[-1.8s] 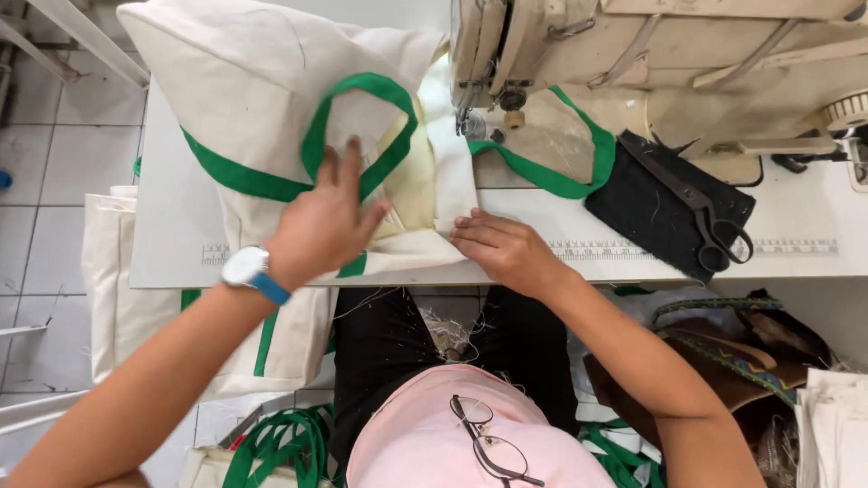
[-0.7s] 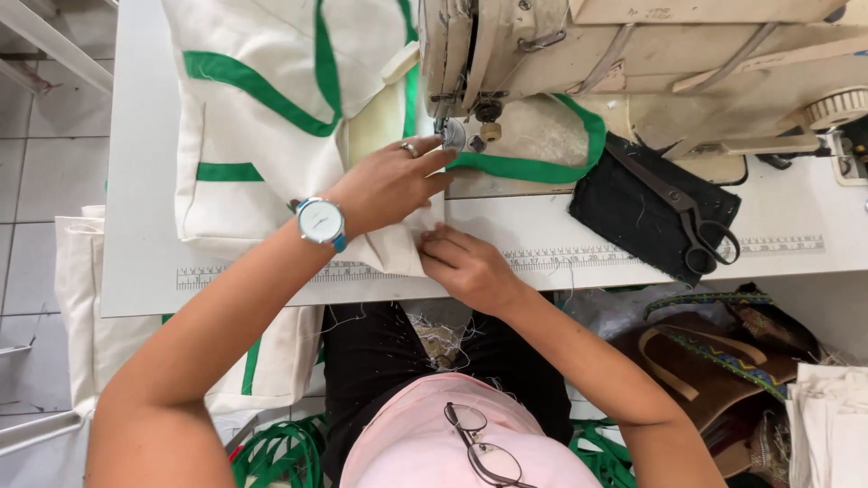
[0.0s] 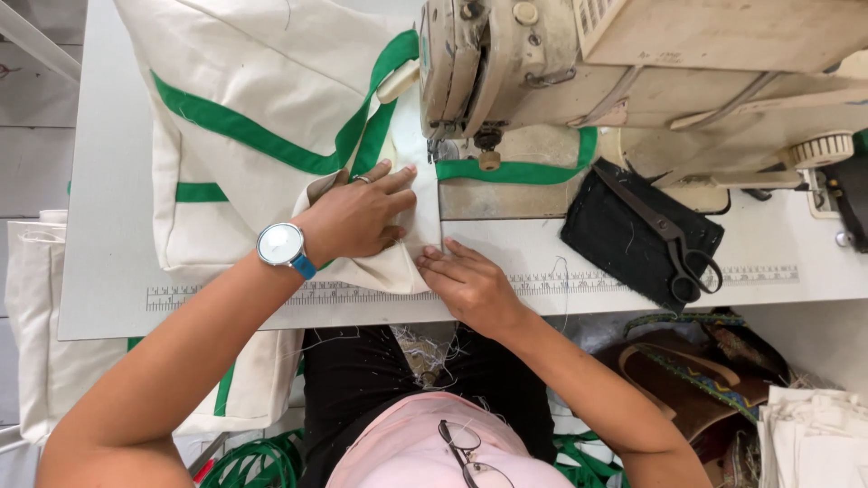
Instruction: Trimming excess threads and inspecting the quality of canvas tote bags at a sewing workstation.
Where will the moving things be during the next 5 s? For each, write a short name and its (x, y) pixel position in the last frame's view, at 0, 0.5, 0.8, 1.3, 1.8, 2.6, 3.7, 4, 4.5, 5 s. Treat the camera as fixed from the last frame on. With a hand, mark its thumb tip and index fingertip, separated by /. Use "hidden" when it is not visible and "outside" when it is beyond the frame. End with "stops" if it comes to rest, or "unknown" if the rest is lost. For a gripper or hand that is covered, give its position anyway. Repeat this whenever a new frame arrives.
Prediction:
white canvas tote bag with green handles: (285, 142) (281, 103) (283, 74) (291, 100) (267, 257) (242, 241) (215, 204) (222, 218) (207, 192) (228, 213)
left hand: (400, 233)/(419, 201) (397, 182)/(413, 151) (398, 152)/(404, 126) (332, 94)/(241, 73) (434, 348)/(408, 335) (419, 326)/(403, 299) (359, 194)/(361, 176) (384, 223)/(383, 222) (362, 150)/(357, 142) (407, 261)/(399, 221)
right hand: (422, 277)/(418, 273) (422, 224)/(416, 222) (431, 189)/(421, 187) (426, 187)/(434, 191) (414, 289)/(403, 275) (414, 281)/(402, 270) (411, 270)/(406, 266) (413, 274)/(403, 265) (401, 275)/(397, 272) (406, 278)/(404, 276)

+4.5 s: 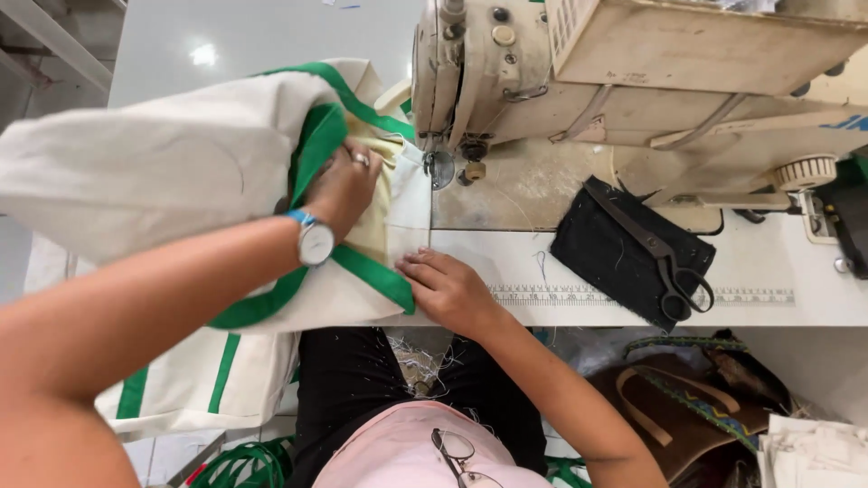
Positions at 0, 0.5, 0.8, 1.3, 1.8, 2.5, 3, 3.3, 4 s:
white canvas tote bag with green handles: (224, 190) (241, 208) (238, 210) (251, 236) (248, 229) (255, 180) (266, 142) (266, 133) (274, 163)
left hand: (372, 159)/(368, 151) (409, 265)/(402, 226) (396, 328)/(365, 321) (437, 284)/(436, 250) (427, 257)/(424, 226) (422, 216)/(421, 177) (420, 173)/(422, 138) (426, 173)/(419, 151) (447, 250)/(439, 209)
right hand: (400, 276)/(397, 273) (404, 279)/(403, 277) (404, 285)/(406, 284) (419, 310)/(427, 310) (421, 315)/(417, 303) (418, 258)/(417, 249) (423, 212)/(417, 203) (430, 215)/(426, 207) (470, 201)/(461, 197)

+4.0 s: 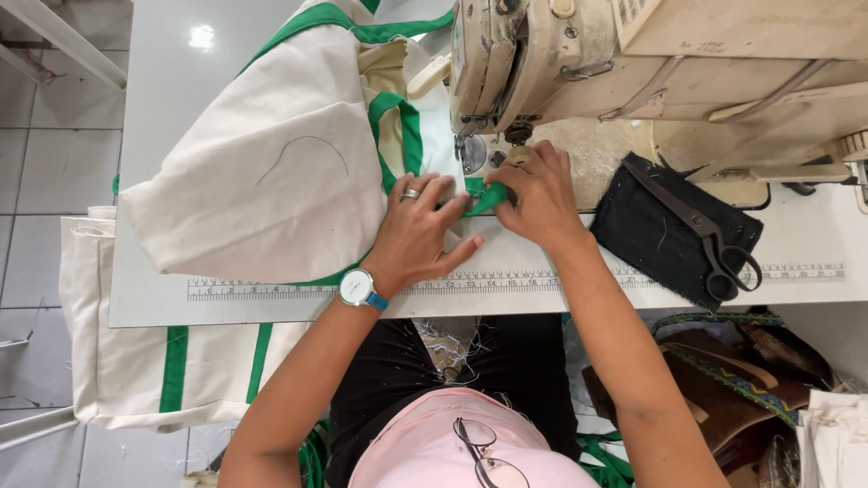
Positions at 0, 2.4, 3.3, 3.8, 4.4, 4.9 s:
white canvas tote bag with green handles: (298, 160) (294, 128) (286, 126) (247, 138) (169, 219) (162, 224)
large black scissors: (704, 232) (704, 232) (704, 232) (704, 232) (704, 232) (679, 256)
left hand: (479, 241)/(468, 199) (468, 208)/(454, 175) (465, 203)/(452, 173) (422, 229)/(414, 199) (408, 270)/(383, 242) (335, 241)/(345, 217)

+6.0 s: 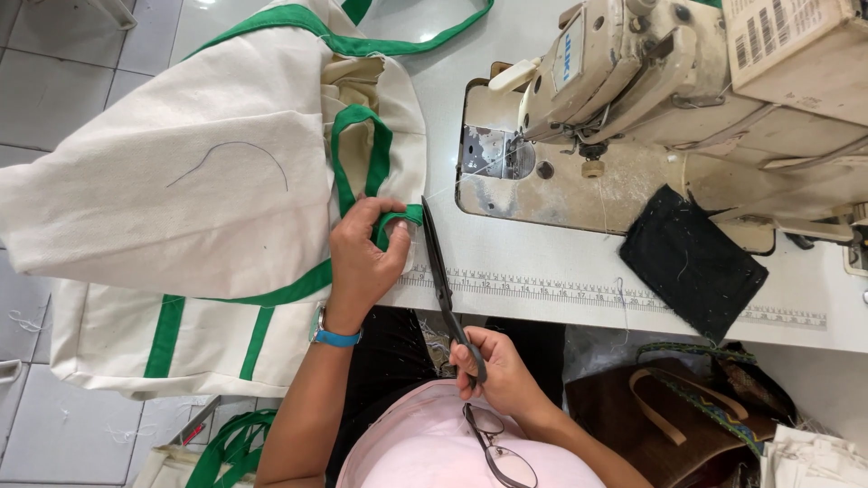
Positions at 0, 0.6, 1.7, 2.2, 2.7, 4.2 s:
white canvas tote bag with green handles: (231, 165) (226, 165) (203, 151) (199, 160) (202, 173) (162, 191)
large black scissors: (448, 306) (444, 302) (465, 318) (461, 318) (451, 336) (552, 323)
left hand: (399, 223)/(404, 212) (401, 223)/(404, 213) (392, 235)/(358, 193) (357, 224)/(349, 244) (382, 273)/(375, 252) (351, 335)/(320, 317)
right hand: (454, 344)/(457, 364) (463, 335)/(453, 358) (479, 370)/(477, 384) (478, 372)/(475, 383) (484, 379)/(476, 394) (580, 369)/(566, 359)

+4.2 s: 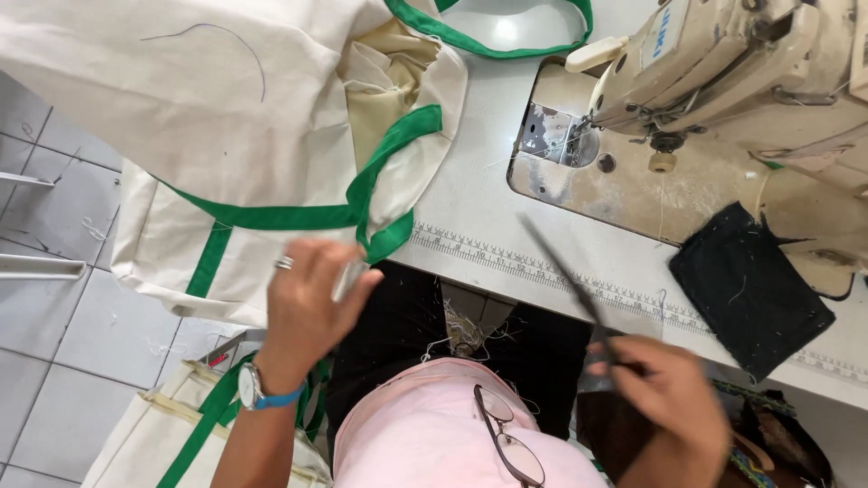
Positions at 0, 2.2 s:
white canvas tote bag with green handles: (244, 102) (43, 362)
large black scissors: (591, 312) (736, 332)
left hand: (390, 280)/(363, 256) outside
right hand: (609, 370)/(595, 357) (275, 340)/(253, 320)

